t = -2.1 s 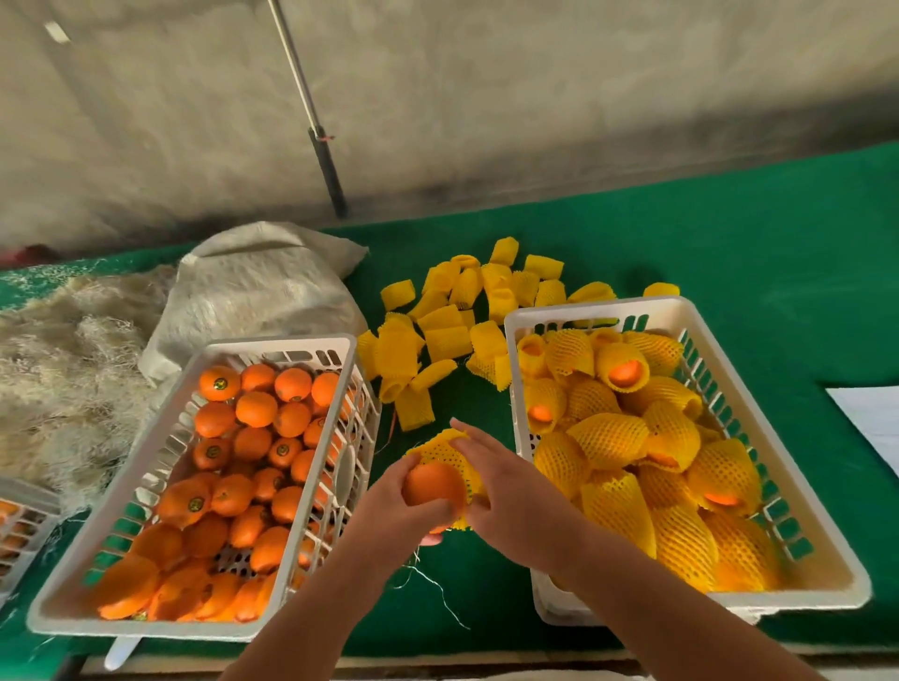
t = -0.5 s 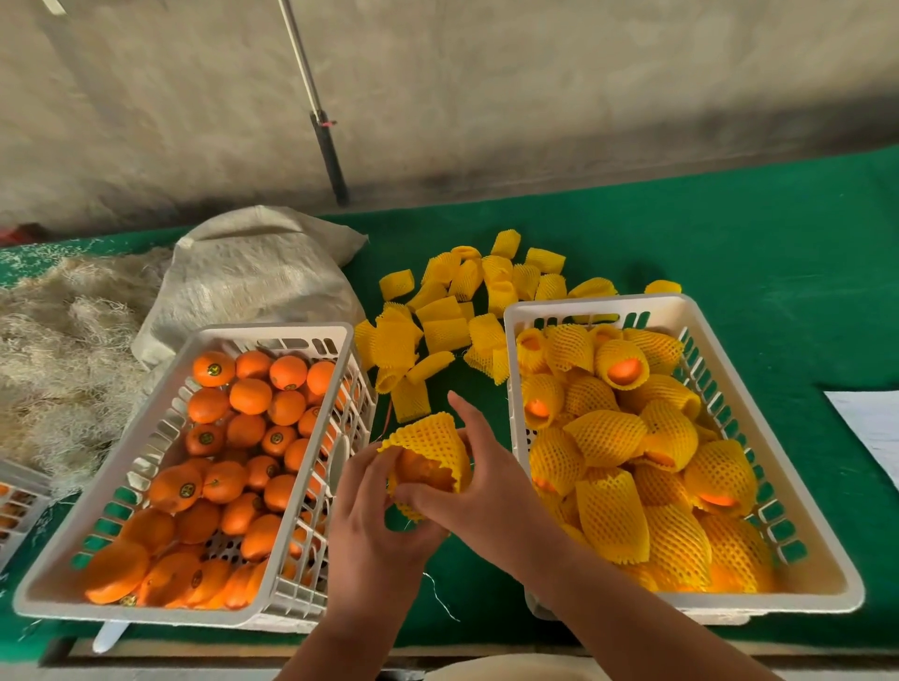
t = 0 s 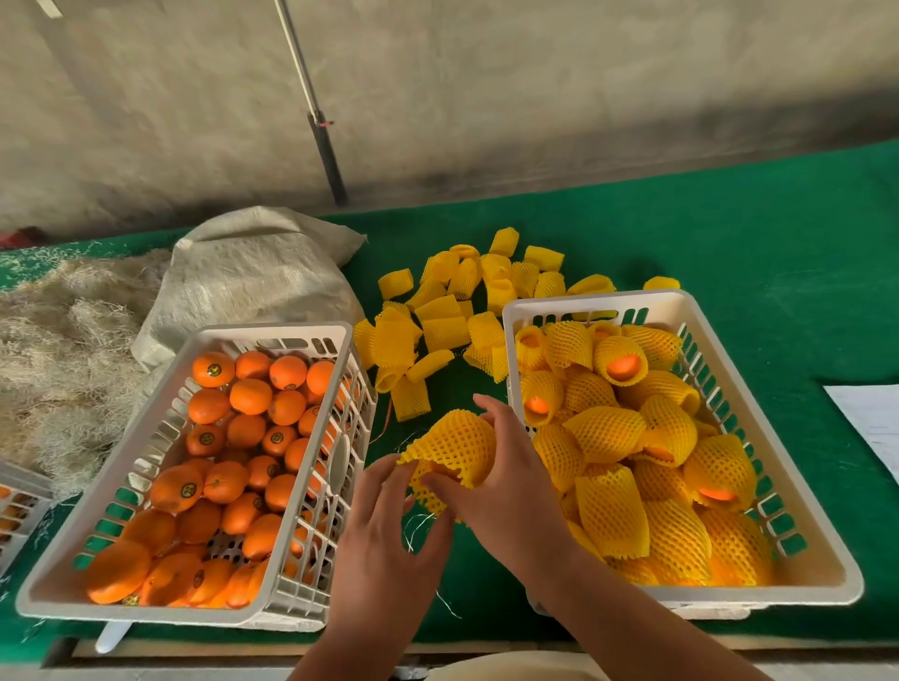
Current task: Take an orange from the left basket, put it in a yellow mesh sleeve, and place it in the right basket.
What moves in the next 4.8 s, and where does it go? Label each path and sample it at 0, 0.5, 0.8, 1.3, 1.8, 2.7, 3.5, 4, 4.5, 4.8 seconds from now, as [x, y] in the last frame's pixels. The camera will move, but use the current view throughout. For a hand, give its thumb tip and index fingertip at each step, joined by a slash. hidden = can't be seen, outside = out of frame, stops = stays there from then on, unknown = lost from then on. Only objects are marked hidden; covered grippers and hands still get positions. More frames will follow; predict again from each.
orange: [451, 456] [443, 480] [437, 489] [469, 496] [576, 400] [539, 351] stops
yellow mesh sleeve: [451, 454] [442, 478] [437, 489] [470, 496] [576, 400] [540, 347] stops
orange: [177, 489] [177, 489] [177, 489] [177, 489] [177, 489] [177, 489] [177, 489] [177, 489] [166, 479] [202, 467]
orange: [225, 480] [225, 480] [225, 480] [225, 480] [225, 480] [225, 480] [225, 480] [225, 480] [243, 452] [255, 434]
left hand: [455, 507]/[428, 464] [459, 479]/[454, 467] [464, 503]/[437, 456] [459, 507]/[439, 457] [344, 520]/[290, 461] [340, 522]/[296, 458] [309, 470]/[312, 467] [259, 487]/[263, 467] [227, 501]/[221, 457] [233, 500]/[221, 455]
right hand: [416, 475]/[475, 393] [409, 520]/[450, 406] [462, 490]/[482, 416] [468, 498]/[477, 463] [585, 390]/[597, 398] [542, 349]/[560, 347] [478, 445]/[489, 415] [481, 453]/[478, 437] [479, 454]/[473, 443] [482, 460]/[476, 444]

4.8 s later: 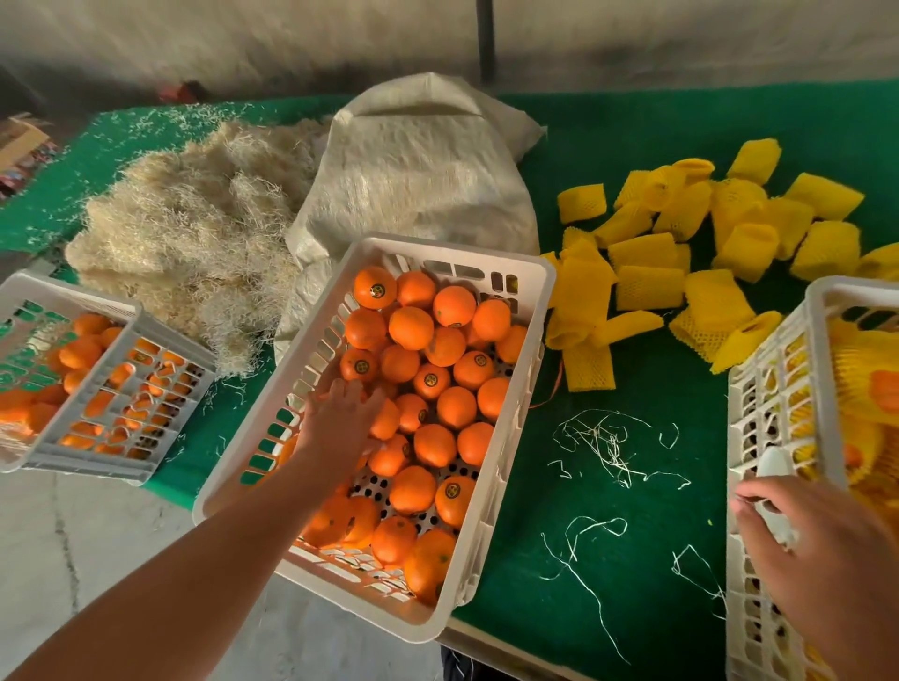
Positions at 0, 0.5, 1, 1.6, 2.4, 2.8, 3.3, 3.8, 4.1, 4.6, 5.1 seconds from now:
orange: [368, 419] [481, 441] [617, 428] [614, 420] [623, 451] [715, 613] [658, 592] [683, 602] [666, 570] [682, 516] [677, 508]
yellow mesh sleeve: [583, 291] [583, 291] [583, 291] [591, 283] [659, 412] [704, 465] [693, 482] [713, 477] [699, 475] [692, 474] [692, 473]
orange: [429, 394] [477, 371] hidden hidden hidden hidden hidden hidden hidden [637, 606] hidden
left hand: [385, 444]/[376, 390] [453, 361]/[486, 371] [643, 483]/[608, 392] [607, 399]/[607, 408] [647, 504]/[617, 412] [718, 677]/[725, 557] [648, 645]/[663, 550] outside/[687, 553] [716, 657]/[666, 528] [761, 583]/[677, 468] [742, 546]/[686, 493]
right hand: [745, 524]/[745, 502] [736, 522]/[744, 502] [655, 382]/[652, 367] [597, 342]/[582, 329] [678, 423]/[681, 424] [712, 507]/[693, 477] [738, 518]/[728, 504] [729, 454]/[763, 480] [732, 516]/[722, 439] [673, 540]/[700, 453] [699, 581]/[707, 510]

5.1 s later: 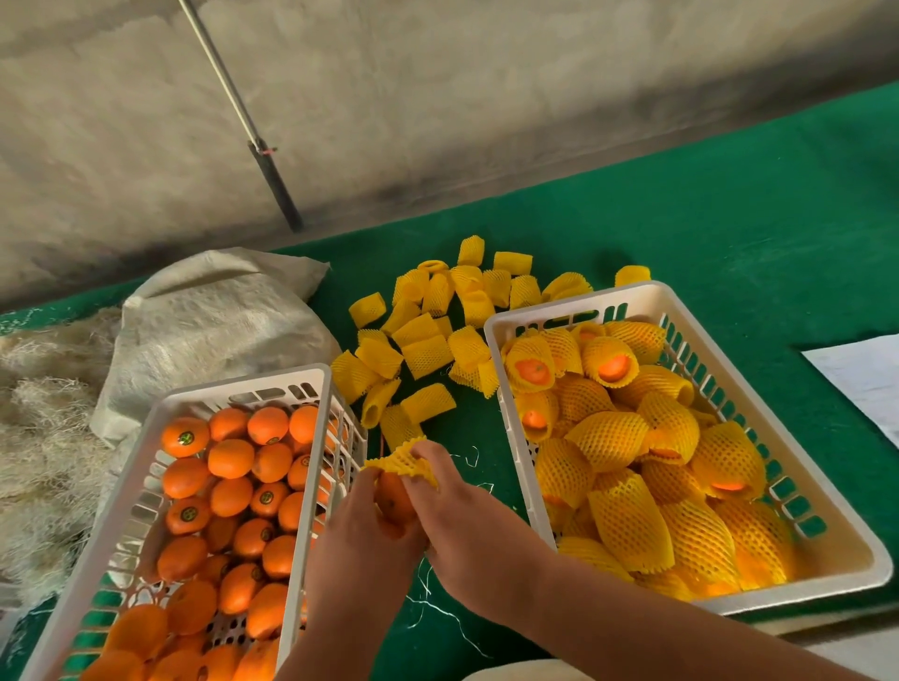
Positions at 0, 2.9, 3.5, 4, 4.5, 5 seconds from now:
orange: [396, 494] [559, 402] [558, 416] stops
yellow mesh sleeve: [402, 468] [559, 401] [558, 416] stops
orange: hidden [403, 607] [331, 553] [346, 572] stops
yellow mesh sleeve: [428, 403] [428, 403] [428, 403] [428, 403] [431, 402] [417, 471]
left hand: [426, 497]/[394, 482] [409, 552]/[426, 547] [368, 549]/[349, 526] [380, 574]/[370, 545] stops
right hand: [417, 535]/[397, 485] [542, 420]/[581, 356] [406, 474]/[413, 432] [394, 454]/[399, 415] [404, 451]/[413, 420] [414, 447]/[418, 463]

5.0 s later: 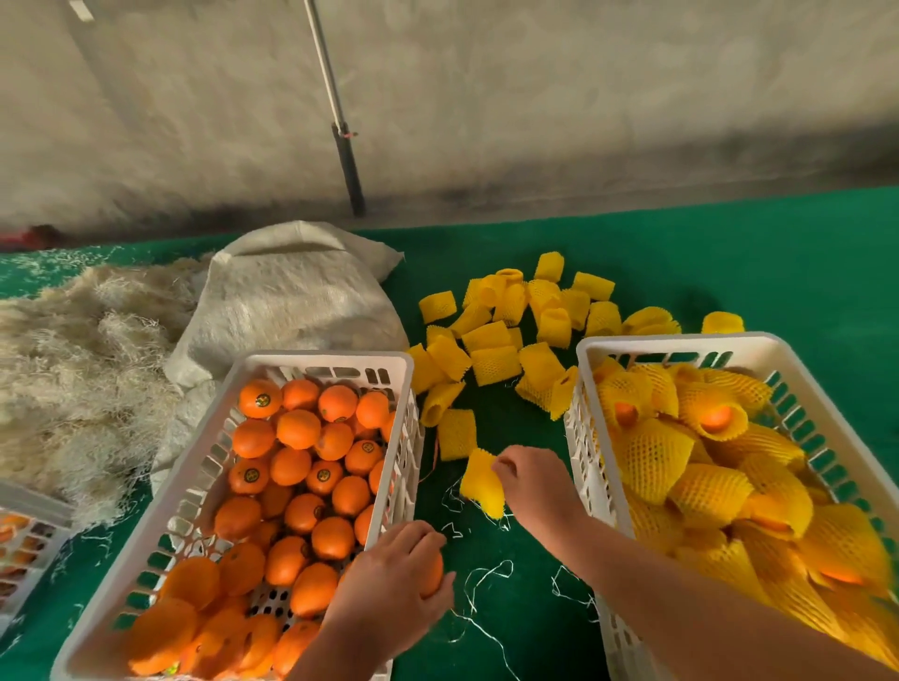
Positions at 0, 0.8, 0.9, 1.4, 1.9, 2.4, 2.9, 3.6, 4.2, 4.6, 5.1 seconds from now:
orange: [427, 571] [507, 610] [504, 615] [491, 606] [478, 597] [476, 570] [480, 558] [490, 542] [520, 534] [565, 531] [740, 439]
yellow mesh sleeve: [483, 482] [522, 542] [518, 546] [522, 545] [509, 547] [488, 533] [492, 530] [500, 531] [519, 531] [564, 531] [739, 438]
left hand: [460, 586]/[450, 554] [553, 624]/[537, 541] [547, 633]/[533, 549] [535, 627]/[524, 592] [532, 560]/[485, 573] [528, 580]/[494, 561] [520, 578]/[491, 547] [526, 581]/[478, 529] [547, 585]/[496, 535] [506, 538]/[505, 538] [405, 561]/[348, 515]
right hand: [497, 459]/[498, 476] [539, 554]/[526, 543] [537, 558]/[521, 539] [535, 548]/[541, 529] [531, 582]/[520, 512] [509, 600]/[502, 522] [503, 601]/[500, 522] [519, 570]/[548, 467] [509, 554]/[560, 472] [561, 558]/[598, 458] [730, 463]/[790, 406]

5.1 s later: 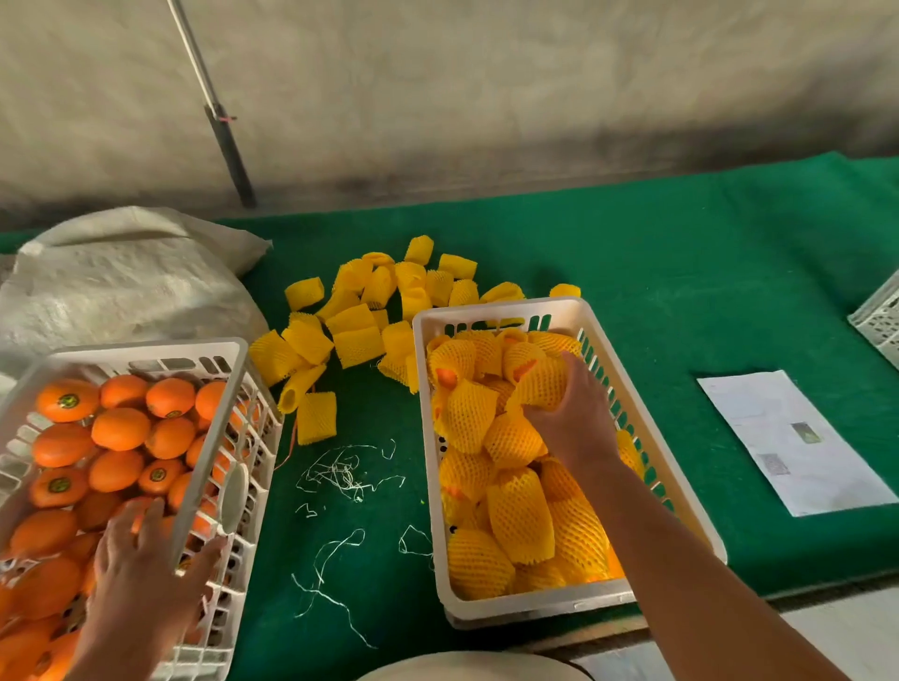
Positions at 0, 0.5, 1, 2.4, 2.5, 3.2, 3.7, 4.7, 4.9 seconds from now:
orange: hidden hidden hidden [129, 477] [128, 449] [257, 475] [251, 464] [265, 494] [303, 529]
yellow mesh sleeve: [301, 386] [301, 386] [301, 386] [301, 386] [301, 386] [301, 386] [297, 383] [331, 457] [358, 460]
left hand: [223, 541]/[161, 506] [219, 542]/[167, 516] [166, 497]/[160, 516] [153, 469]/[131, 469] [121, 440]/[144, 437] [285, 498]/[268, 448] [281, 489]/[272, 453] [295, 528]/[283, 464] [328, 585]/[327, 469]
right hand: [522, 407]/[567, 353] [522, 404]/[574, 358] [389, 525]/[395, 484] [389, 502]/[395, 487] [399, 511]/[392, 486] [313, 421]/[313, 394] [286, 410]/[287, 394] [340, 443]/[336, 434] [354, 465]/[344, 429]

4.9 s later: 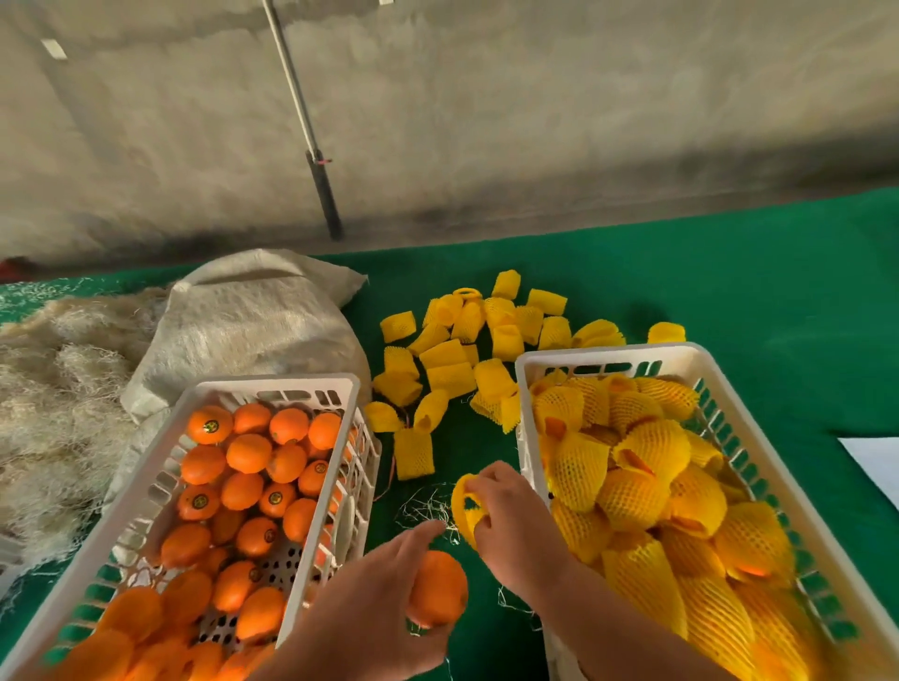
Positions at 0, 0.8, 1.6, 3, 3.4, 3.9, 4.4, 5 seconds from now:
orange: [435, 588] [430, 559] [418, 546] [466, 533] [449, 540] [660, 515] [690, 558] [657, 496]
yellow mesh sleeve: [469, 510] [450, 516] [437, 510] [464, 527] [447, 534] [658, 514] [690, 558] [657, 496]
left hand: [458, 651]/[454, 526] [440, 535]/[418, 532] [447, 552]/[419, 525] [428, 512]/[418, 513] [424, 512]/[454, 513] [407, 555]/[383, 511] [349, 577]/[306, 514] [290, 538]/[292, 553]
right hand: [470, 517]/[459, 478] [480, 550]/[448, 475] [430, 593]/[415, 515] [431, 553]/[474, 461] [476, 535]/[503, 464] [629, 516]/[650, 472] [664, 571]/[704, 512] [481, 553]/[505, 504]

